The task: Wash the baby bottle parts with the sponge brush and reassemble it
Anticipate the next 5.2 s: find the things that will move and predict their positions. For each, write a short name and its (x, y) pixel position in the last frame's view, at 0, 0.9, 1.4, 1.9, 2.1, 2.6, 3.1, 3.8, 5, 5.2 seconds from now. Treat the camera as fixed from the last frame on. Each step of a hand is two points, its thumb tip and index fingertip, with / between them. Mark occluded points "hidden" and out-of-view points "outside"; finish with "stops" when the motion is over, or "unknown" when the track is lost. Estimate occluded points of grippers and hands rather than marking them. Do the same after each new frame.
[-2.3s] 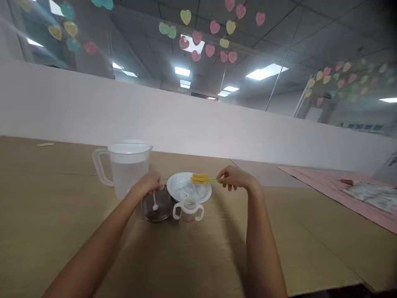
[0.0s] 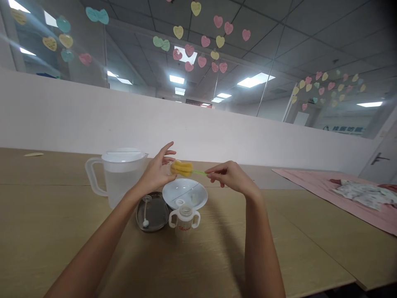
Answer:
yellow sponge brush with green handle: (193, 171) (184, 168) (178, 170) (202, 159) (203, 159) (201, 170) (203, 173) (204, 174) (197, 172) (207, 174)
clear bottle cap: (170, 168) (173, 164) (168, 167) (155, 190) (155, 198) stops
clear silicone nipple: (192, 199) (192, 199) (192, 199) (192, 199) (192, 199) (192, 199) (192, 199) (186, 197) (174, 169) (178, 172)
left hand: (178, 175)/(174, 144) (171, 161)/(175, 155) (170, 167)/(177, 156) (158, 191)/(162, 174) (155, 200)/(166, 181) (168, 192)/(178, 185) (190, 201)/(194, 200) (187, 201)/(190, 198) (176, 170)/(175, 168) (176, 169)/(170, 166)
right hand: (209, 176)/(205, 176) (194, 171)/(196, 181) (184, 175)/(189, 183) (208, 164)/(212, 171) (209, 164)/(212, 171) (209, 174)/(211, 176) (212, 178)/(211, 177) (212, 178)/(212, 177) (209, 178)/(208, 178) (215, 177)/(214, 177)

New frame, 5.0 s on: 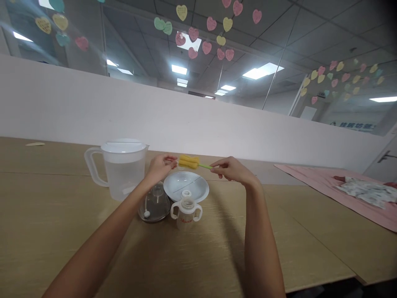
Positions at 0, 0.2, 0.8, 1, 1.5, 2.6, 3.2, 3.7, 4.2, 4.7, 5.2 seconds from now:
yellow sponge brush with green handle: (199, 165) (209, 167) (198, 165) (206, 166) (201, 164) (197, 162) (196, 162) (197, 165) (202, 177) (206, 183) (197, 188)
clear silicone nipple: (176, 161) (179, 165) (177, 159) (178, 161) (175, 161) (176, 158) (174, 159) (175, 161) (162, 181) (154, 200) (155, 202)
left hand: (177, 163)/(176, 160) (177, 162)/(171, 158) (175, 159)/(166, 158) (176, 160)/(167, 159) (171, 159)/(163, 159) (173, 163)/(170, 153) (172, 165)/(170, 153) (167, 164)/(173, 156) (158, 180)/(167, 176) (152, 195)/(161, 191) (154, 197)/(161, 192)
right hand: (212, 171)/(210, 171) (217, 171)/(216, 170) (210, 170)/(207, 169) (211, 170)/(208, 170) (210, 169)/(208, 169) (209, 168)/(206, 168) (209, 169)/(205, 169) (209, 171)/(206, 171) (216, 183)/(212, 179) (213, 180)/(214, 181) (206, 183)/(205, 186)

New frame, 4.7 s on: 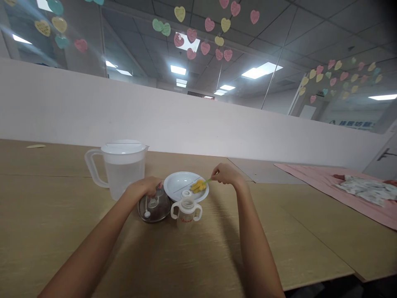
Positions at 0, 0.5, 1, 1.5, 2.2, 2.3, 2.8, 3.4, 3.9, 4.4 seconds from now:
yellow sponge brush with green handle: (205, 183) (196, 188) (192, 184) (195, 173) (196, 166) (189, 167) (198, 169) (199, 169) (201, 169) (204, 167)
white screw collar ring: (187, 194) (181, 191) (176, 187) (171, 180) (173, 165) (170, 164) (150, 199) (153, 205) (156, 204) hidden
left hand: (152, 196)/(161, 191) (154, 198)/(161, 192) (181, 192)/(178, 192) (176, 185)/(179, 171) (175, 171)/(175, 149) (173, 171)/(174, 148) (156, 201)/(161, 191) (153, 203)/(160, 198) (159, 198)/(164, 193) (195, 220)/(193, 207)
right hand: (212, 180)/(213, 181) (206, 183)/(205, 186) (204, 180)/(202, 183) (212, 171)/(211, 174) (212, 164)/(212, 168) (208, 165)/(207, 169) (213, 167)/(212, 171) (214, 167)/(214, 171) (215, 168)/(215, 171) (218, 166)/(218, 170)

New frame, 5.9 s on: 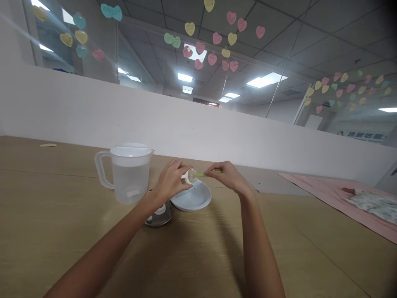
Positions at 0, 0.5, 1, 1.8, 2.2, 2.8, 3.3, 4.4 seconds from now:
yellow sponge brush with green handle: (197, 175) (213, 174) (225, 200) (214, 201) stops
baby bottle with white handles: (184, 176) (172, 173) (211, 216) (198, 222) stops
straw with white weight and disc: (150, 209) (150, 209) (150, 209) (150, 209) (147, 210) (168, 173) (181, 170) (181, 177)
thin wire straw brush: (189, 191) (189, 191) (189, 191) (189, 191) (192, 192) (213, 153) (219, 147) (195, 166)
left hand: (189, 183)/(193, 169) (177, 177)/(186, 170) (221, 214)/(218, 190) (160, 191)/(160, 194) (157, 204)/(157, 203) (170, 174)/(172, 173) (191, 170)/(192, 168) (192, 176)/(196, 176)
right hand: (207, 172)/(206, 175) (232, 172)/(233, 176) (222, 198)/(224, 201) (200, 182)/(197, 180) (195, 188)/(193, 189) (209, 160)/(214, 159) (206, 155)/(209, 154) (219, 151)/(210, 158)

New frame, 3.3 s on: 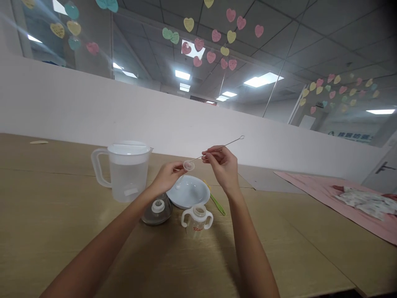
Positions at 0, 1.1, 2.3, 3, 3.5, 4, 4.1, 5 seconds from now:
straw with white weight and disc: (182, 169) (185, 175) (196, 169) (181, 172) (185, 175) (187, 177) (187, 178) (192, 195)
thin wire straw brush: (222, 147) (193, 165) (220, 160) (206, 174) (198, 182) (186, 195) stops
left hand: (190, 169)/(191, 167) (192, 175)/(195, 175) (200, 172)/(203, 171) (185, 171)/(188, 170) (188, 173)/(190, 174) (189, 171)/(188, 170) (189, 172)/(187, 171) (158, 204)/(162, 202)
right hand: (206, 154)/(209, 153) (220, 150)/(210, 157) (244, 145)/(234, 151) (214, 167)/(213, 168) (205, 174)/(204, 171) (191, 176)/(187, 170) (189, 175)/(186, 170) (197, 198)/(193, 200)

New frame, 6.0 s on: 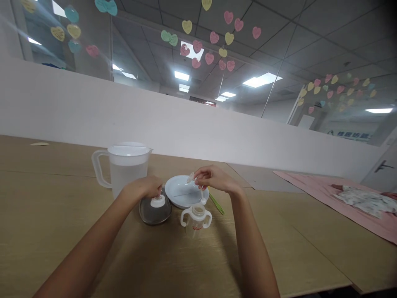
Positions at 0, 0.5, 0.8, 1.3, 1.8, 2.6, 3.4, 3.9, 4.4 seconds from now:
clear silicone nipple: (158, 197) (159, 196) (164, 195) (188, 176) (192, 171) (192, 170) (192, 171) (213, 170) (209, 186)
white screw collar ring: (158, 201) (159, 200) (164, 199) (189, 180) (193, 173) (195, 172) (194, 171) (213, 172) (209, 194)
straw with white weight and disc: (198, 184) (195, 191) (196, 206) (194, 216) (194, 216) (194, 216) (194, 216) hidden hidden
left hand: (155, 198)/(156, 199) (157, 195)/(158, 198) (163, 192)/(164, 196) (190, 174)/(190, 176) (191, 171)/(190, 174) (192, 174)/(197, 169) (191, 174)/(197, 166) (207, 209)/(208, 178) (200, 213)/(205, 209)
right hand: (195, 183)/(193, 181) (197, 194)/(191, 191) (202, 204)/(192, 194) (182, 190)/(179, 176) (184, 181)/(180, 168) (187, 175)/(181, 161) (186, 173)/(191, 167) (204, 173)/(206, 173) (211, 189)/(208, 186)

